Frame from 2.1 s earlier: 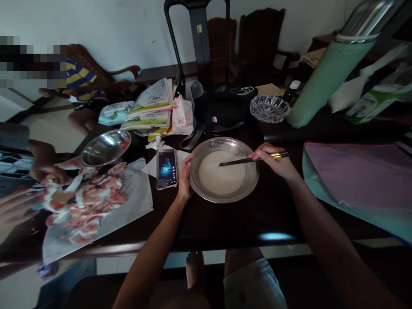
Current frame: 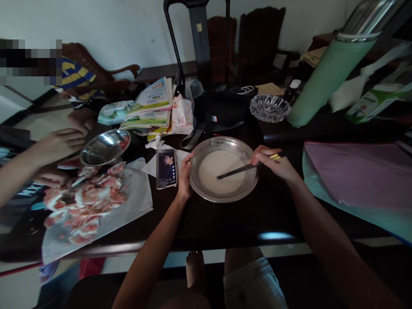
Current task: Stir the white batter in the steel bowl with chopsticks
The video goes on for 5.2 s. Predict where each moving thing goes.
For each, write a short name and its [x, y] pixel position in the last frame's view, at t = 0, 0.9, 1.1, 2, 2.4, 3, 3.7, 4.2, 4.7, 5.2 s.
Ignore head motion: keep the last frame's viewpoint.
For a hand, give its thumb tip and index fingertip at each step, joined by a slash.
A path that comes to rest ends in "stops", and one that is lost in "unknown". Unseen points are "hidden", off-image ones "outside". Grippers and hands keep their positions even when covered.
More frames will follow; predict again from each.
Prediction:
black chopsticks with gold bands: [251, 167] [260, 159] [250, 167] [252, 160] [252, 160] [257, 166] [260, 161] [255, 167] [252, 162] [259, 158]
right hand: [257, 152]/[255, 163] [262, 147]/[259, 160] [257, 153]/[254, 164] [256, 152]/[253, 161] [256, 152]/[253, 161] [261, 149]/[259, 162] [263, 146]/[260, 160] [261, 150]/[259, 163] [256, 153]/[254, 162] [261, 148]/[259, 159]

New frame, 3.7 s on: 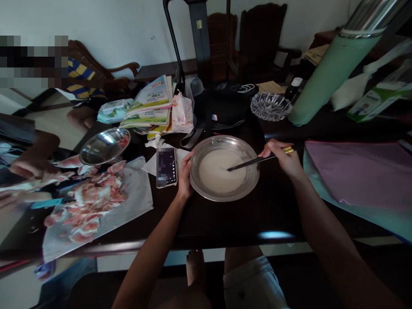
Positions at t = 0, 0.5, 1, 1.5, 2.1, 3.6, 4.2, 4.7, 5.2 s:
black chopsticks with gold bands: [260, 160] [255, 166] [252, 161] [260, 157] [253, 165] [255, 165] [259, 157] [259, 162] [251, 163]
right hand: [264, 145]/[260, 158] [261, 149]/[259, 162] [257, 152]/[254, 161] [262, 147]/[259, 158] [258, 151]/[256, 162] [260, 149]/[257, 162] [260, 148]/[257, 158] [262, 147]/[259, 160] [258, 151]/[255, 162]

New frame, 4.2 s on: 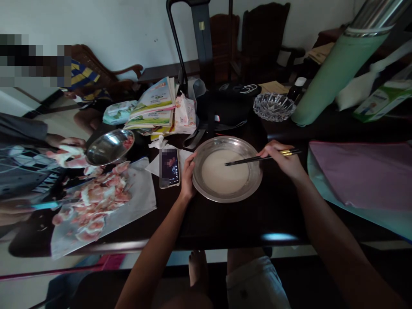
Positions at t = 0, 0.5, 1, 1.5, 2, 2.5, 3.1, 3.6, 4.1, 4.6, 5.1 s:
black chopsticks with gold bands: [262, 158] [262, 163] [254, 164] [260, 159] [263, 163] [254, 164] [262, 162] [254, 166] [254, 162] [262, 164] [257, 167]

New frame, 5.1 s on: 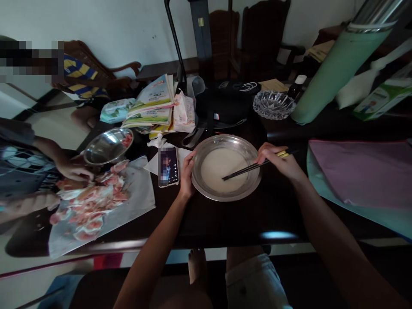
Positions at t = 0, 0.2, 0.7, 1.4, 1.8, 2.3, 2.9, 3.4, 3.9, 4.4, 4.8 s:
black chopsticks with gold bands: [256, 166] [262, 157] [263, 163] [264, 158] [263, 161] [254, 166] [261, 157] [260, 165] [253, 163] [260, 160] [263, 158]

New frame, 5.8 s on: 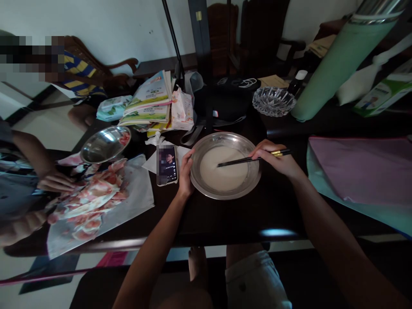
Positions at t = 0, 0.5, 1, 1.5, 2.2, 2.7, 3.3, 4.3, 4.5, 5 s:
right hand: [258, 150]/[255, 160] [265, 145]/[260, 157] [261, 148]/[258, 160] [259, 149]/[255, 158] [258, 150]/[254, 159] [262, 145]/[259, 157] [259, 151]/[256, 160] [261, 147]/[258, 159] stops

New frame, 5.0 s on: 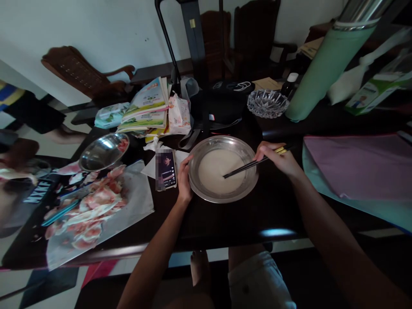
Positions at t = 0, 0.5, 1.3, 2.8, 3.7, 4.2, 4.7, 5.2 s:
right hand: [258, 147]/[255, 160] [254, 151]/[252, 161] [256, 148]/[253, 158] [252, 154]/[250, 163] [258, 147]/[255, 159] [260, 146]/[257, 159] [255, 151]/[253, 162] [254, 151]/[251, 160]

